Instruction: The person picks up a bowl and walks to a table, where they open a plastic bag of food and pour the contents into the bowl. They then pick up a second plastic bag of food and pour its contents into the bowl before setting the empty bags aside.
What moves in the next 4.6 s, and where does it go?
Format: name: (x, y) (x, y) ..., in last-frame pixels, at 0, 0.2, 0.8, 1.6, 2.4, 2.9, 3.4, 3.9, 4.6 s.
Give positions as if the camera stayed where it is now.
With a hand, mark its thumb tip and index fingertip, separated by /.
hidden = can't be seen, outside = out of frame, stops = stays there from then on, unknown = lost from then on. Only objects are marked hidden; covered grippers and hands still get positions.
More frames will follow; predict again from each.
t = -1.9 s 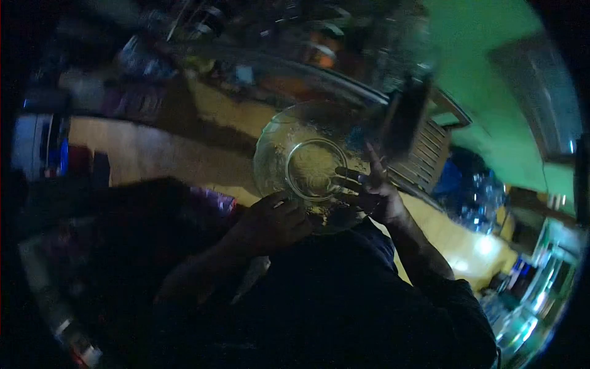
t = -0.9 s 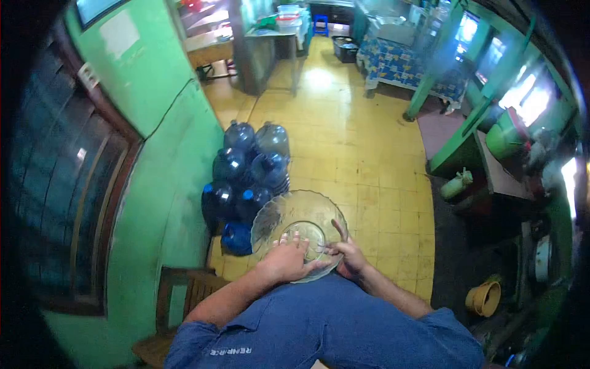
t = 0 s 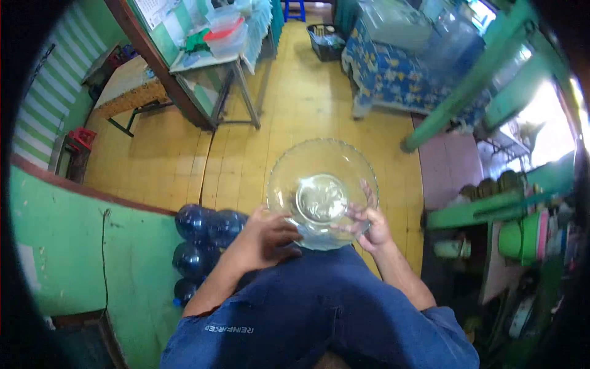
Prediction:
clear glass bowl: (322, 194) (321, 109) (326, 22) outside outside outside outside outside outside
clear rectangular plastic tub: hidden (246, 3) (246, 3) (243, 6) (244, 7) (245, 3) (243, 11) (244, 6) outside
plastic bag of yellow food: hidden hidden outside (245, 2) (246, 1) outside (245, 7) (246, 3) outside
left hand: (294, 249)/(299, 239) (294, 139)/(299, 134) (314, 10)/(306, 2) (244, 7)/(245, 13) (245, 10)/(238, 12) (241, 6)/(236, 3) (238, 9)/(237, 10) (242, 5)/(239, 6) outside
right hand: (359, 215)/(364, 184) (354, 129)/(356, 117) (345, 22)/(346, 23) outside outside outside outside outside outside

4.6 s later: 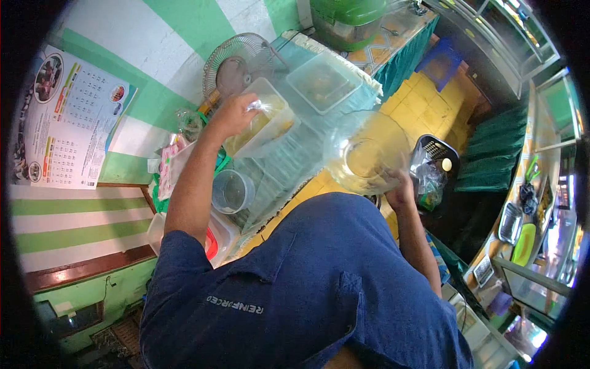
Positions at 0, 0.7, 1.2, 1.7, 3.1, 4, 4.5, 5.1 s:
clear glass bowl: (367, 153) (313, 147) (290, 142) (291, 143) hidden (288, 143) stops
clear rectangular plastic tub: (259, 120) (250, 120) (248, 136) (252, 156) (289, 119) (321, 18) (290, 32) (291, 35)
plastic bag of yellow food: (257, 122) (237, 121) (230, 142) (245, 157) (289, 102) (214, 166) (280, 122) (287, 124)
left hand: (260, 110)/(255, 103) (234, 105)/(226, 100) (220, 120)/(211, 117) (224, 142)/(216, 140) (294, 126)/(288, 116) (167, 156)/(151, 155) (264, 136)/(253, 138) (289, 146)/(278, 146)
right hand: (393, 174)/(400, 152) (343, 141)/(341, 127) (312, 137)/(310, 127) (323, 147)/(320, 131) (327, 113)/(313, 98) (359, 21)/(365, 19) (309, 41)/(313, 36) (300, 116)/(283, 108)

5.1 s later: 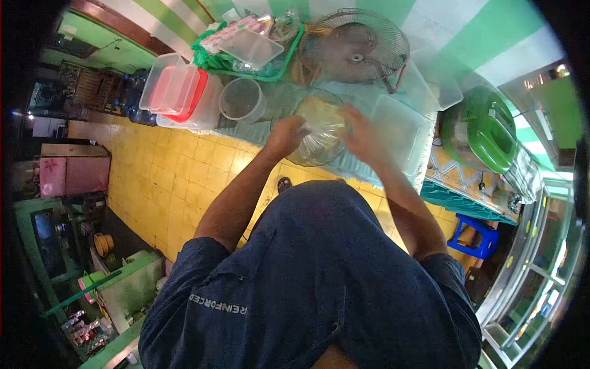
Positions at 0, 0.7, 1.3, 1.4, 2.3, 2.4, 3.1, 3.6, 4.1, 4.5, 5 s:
plastic bag of yellow food: (318, 127) (301, 131) (305, 129) stops
left hand: (309, 134)/(305, 123) (281, 128)/(279, 123) (285, 103)/(290, 110) (294, 114)/(295, 117) (302, 140)/(302, 133) (301, 141)/(302, 133) (302, 137)/(303, 130) (299, 136)/(302, 128) (302, 130)/(302, 124) (302, 131)/(304, 125) (303, 127)/(306, 120)
right hand: (341, 133)/(340, 111) (315, 129)/(314, 120) (312, 133)/(314, 123) (311, 134)/(314, 124) (307, 138)/(312, 135) (307, 140)/(313, 136) (310, 132)/(317, 133) (307, 132)/(314, 128) (310, 127)/(314, 128) (311, 128)/(315, 128) (315, 120)/(318, 118)

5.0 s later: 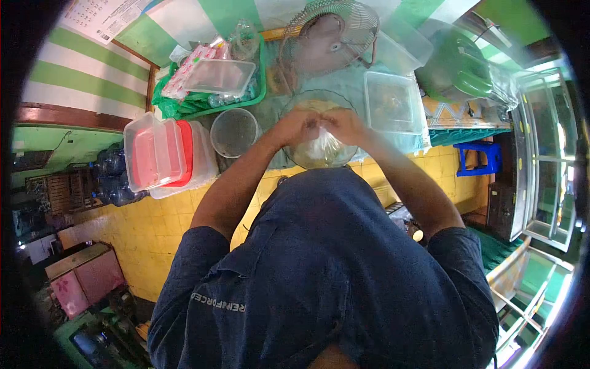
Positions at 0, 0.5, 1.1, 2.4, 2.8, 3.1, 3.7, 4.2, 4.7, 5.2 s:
clear glass bowl: (321, 127) (321, 127) (321, 127) (321, 127) (321, 127) (321, 127) (329, 141) (332, 137) (324, 132) (317, 133)
plastic bag of yellow food: (321, 136) (321, 135) (321, 136) (319, 136) (314, 134) (311, 128) (305, 134) (308, 127) (287, 112) (268, 120)
left hand: (317, 134)/(316, 126) (317, 132)/(315, 124) (317, 132)/(315, 128) (332, 137)/(329, 101) (326, 106)/(333, 96) (312, 101)/(319, 102) (316, 107)/(319, 100) (316, 104)/(319, 99) (286, 71)/(296, 83) (263, 79)/(276, 90)
right hand: (326, 122)/(326, 119) (332, 117)/(329, 116) (342, 112)/(335, 117) (325, 97)/(321, 102) (326, 79)/(320, 83) (365, 108)/(367, 106) (358, 135)/(363, 124) (359, 133)/(361, 126) (356, 134)/(360, 126) (396, 155)/(399, 151)

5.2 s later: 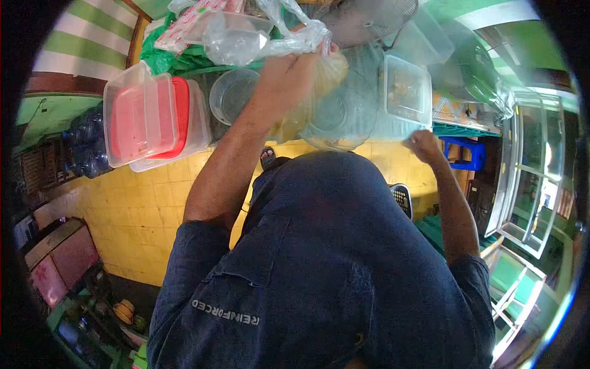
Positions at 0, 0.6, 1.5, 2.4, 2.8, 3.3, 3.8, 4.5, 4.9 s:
plastic bag of yellow food: (312, 88) (308, 85) (304, 79) (351, 104) (379, 128) (314, 200) (313, 189) (319, 167) (323, 173)
checkered dish cloth: (502, 98) (502, 98) (502, 98) (495, 90) (530, 97) (534, 139) (411, 149) (362, 143) (360, 146)
left hand: (318, 38)/(327, 55) (310, 38)/(319, 54) (248, 28)/(260, 33) (340, 77)/(327, 72) (364, 95)/(371, 104) (313, 188)/(300, 196) (324, 149)/(315, 150) (316, 130)/(309, 135) (321, 133)/(312, 131)
right hand: (407, 143)/(409, 139) (377, 126)/(374, 118) (494, 121)/(497, 122) (481, 98)/(482, 93) (561, 98)/(558, 95) unknown

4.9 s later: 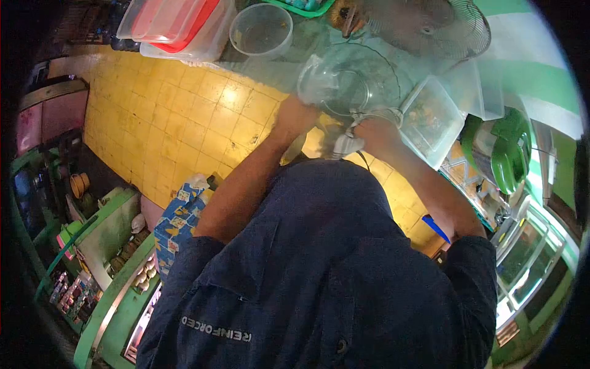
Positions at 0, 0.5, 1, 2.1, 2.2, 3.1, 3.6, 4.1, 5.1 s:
plastic bag of yellow food: (297, 143) (289, 143) (291, 144) (291, 145) (290, 146) (289, 146) (293, 144) (291, 140) (287, 136)
checkered dish cloth: (348, 138) (362, 142) (356, 142) (365, 141) (364, 141) (354, 137) (368, 126) (355, 116) hidden
left hand: (318, 104)/(312, 99) (311, 107)/(307, 101) (312, 103)/(310, 97) (313, 109)/(307, 98) (310, 110)/(305, 99) (304, 112)/(301, 99) (305, 105)/(305, 99) (304, 96)/(304, 92) (276, 109)/(275, 102)
right hand: (364, 140)/(362, 136) (380, 142)/(372, 133) (368, 143)/(361, 137) (377, 142)/(372, 138) (377, 142)/(372, 137) (366, 139)/(372, 131) (369, 122)/(375, 121) (344, 96)/(349, 87) (517, 184)/(526, 180)

